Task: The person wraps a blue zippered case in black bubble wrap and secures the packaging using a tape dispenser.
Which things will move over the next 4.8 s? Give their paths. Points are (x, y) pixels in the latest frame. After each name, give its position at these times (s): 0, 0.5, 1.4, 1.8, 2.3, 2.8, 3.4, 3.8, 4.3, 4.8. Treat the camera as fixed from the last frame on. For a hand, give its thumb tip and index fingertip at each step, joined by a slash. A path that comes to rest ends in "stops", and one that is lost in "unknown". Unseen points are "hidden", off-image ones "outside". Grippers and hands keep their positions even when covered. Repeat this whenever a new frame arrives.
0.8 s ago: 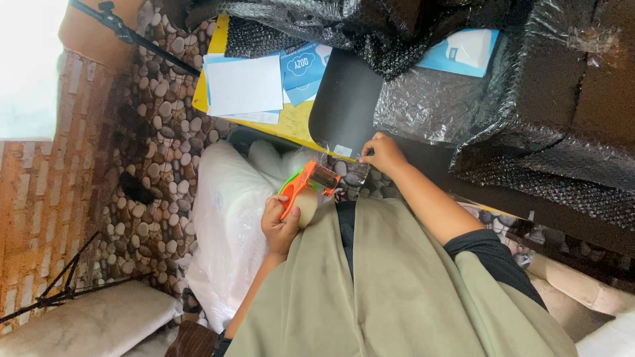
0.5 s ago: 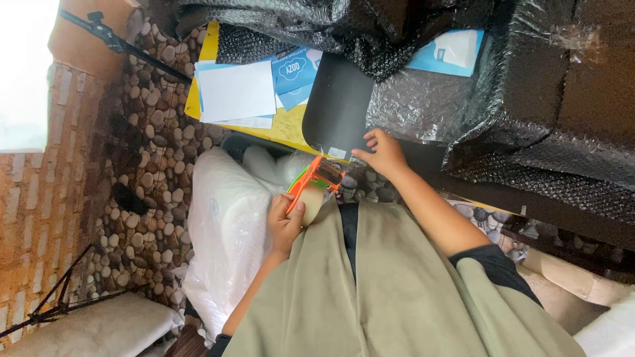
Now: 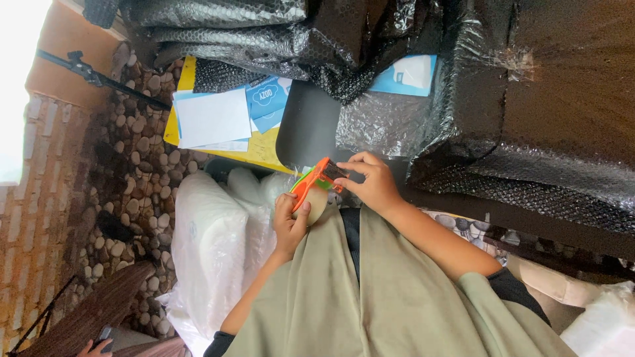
orange and green tape dispenser: (315, 187) (338, 178) (336, 194) (325, 203) (294, 212) (280, 210) (292, 213) (323, 207) (339, 190) (335, 194)
left hand: (306, 202)/(299, 214) (345, 198)/(328, 206) (331, 211)/(316, 223) (322, 223)/(305, 233) (298, 233)/(279, 243) (277, 233)/(259, 246) (282, 228)/(270, 240) (311, 222)/(301, 231) (345, 210)/(326, 221) (338, 213)/(321, 224)
right hand: (338, 179)/(338, 166) (367, 165)/(373, 166) (378, 148)/(388, 149) (345, 182)/(351, 182) (322, 190)/(330, 192) (329, 196)/(336, 196) (347, 188)/(355, 186) (349, 179)/(351, 169) (362, 177)/(367, 178) (360, 186)/(369, 181)

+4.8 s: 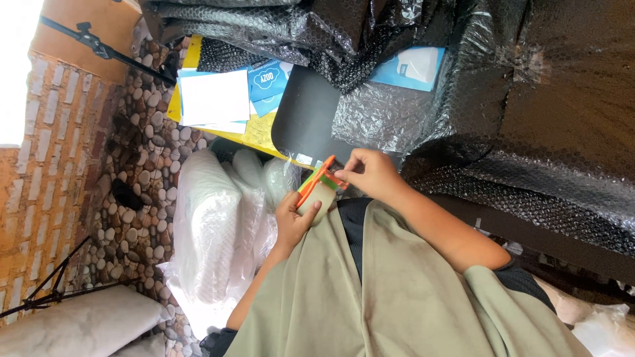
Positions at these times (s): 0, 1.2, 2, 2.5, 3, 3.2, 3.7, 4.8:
orange and green tape dispenser: (319, 183) (301, 185) (261, 173) (308, 176) (335, 174) (336, 173) (343, 176) (314, 168)
left hand: (318, 202)/(301, 211) (294, 205)/(277, 213) (246, 183)/(241, 196) (296, 192)/(286, 202) (333, 194)/(314, 201) (334, 190)/(316, 199) (342, 202)/(320, 201) (308, 191)/(288, 192)
right hand: (340, 177)/(350, 173) (344, 186)/(347, 186) (360, 185)/(366, 183) (329, 171)/(336, 151) (361, 164)/(366, 167) (359, 169)/(367, 168) (382, 162)/(393, 162) (354, 181)/(360, 182)

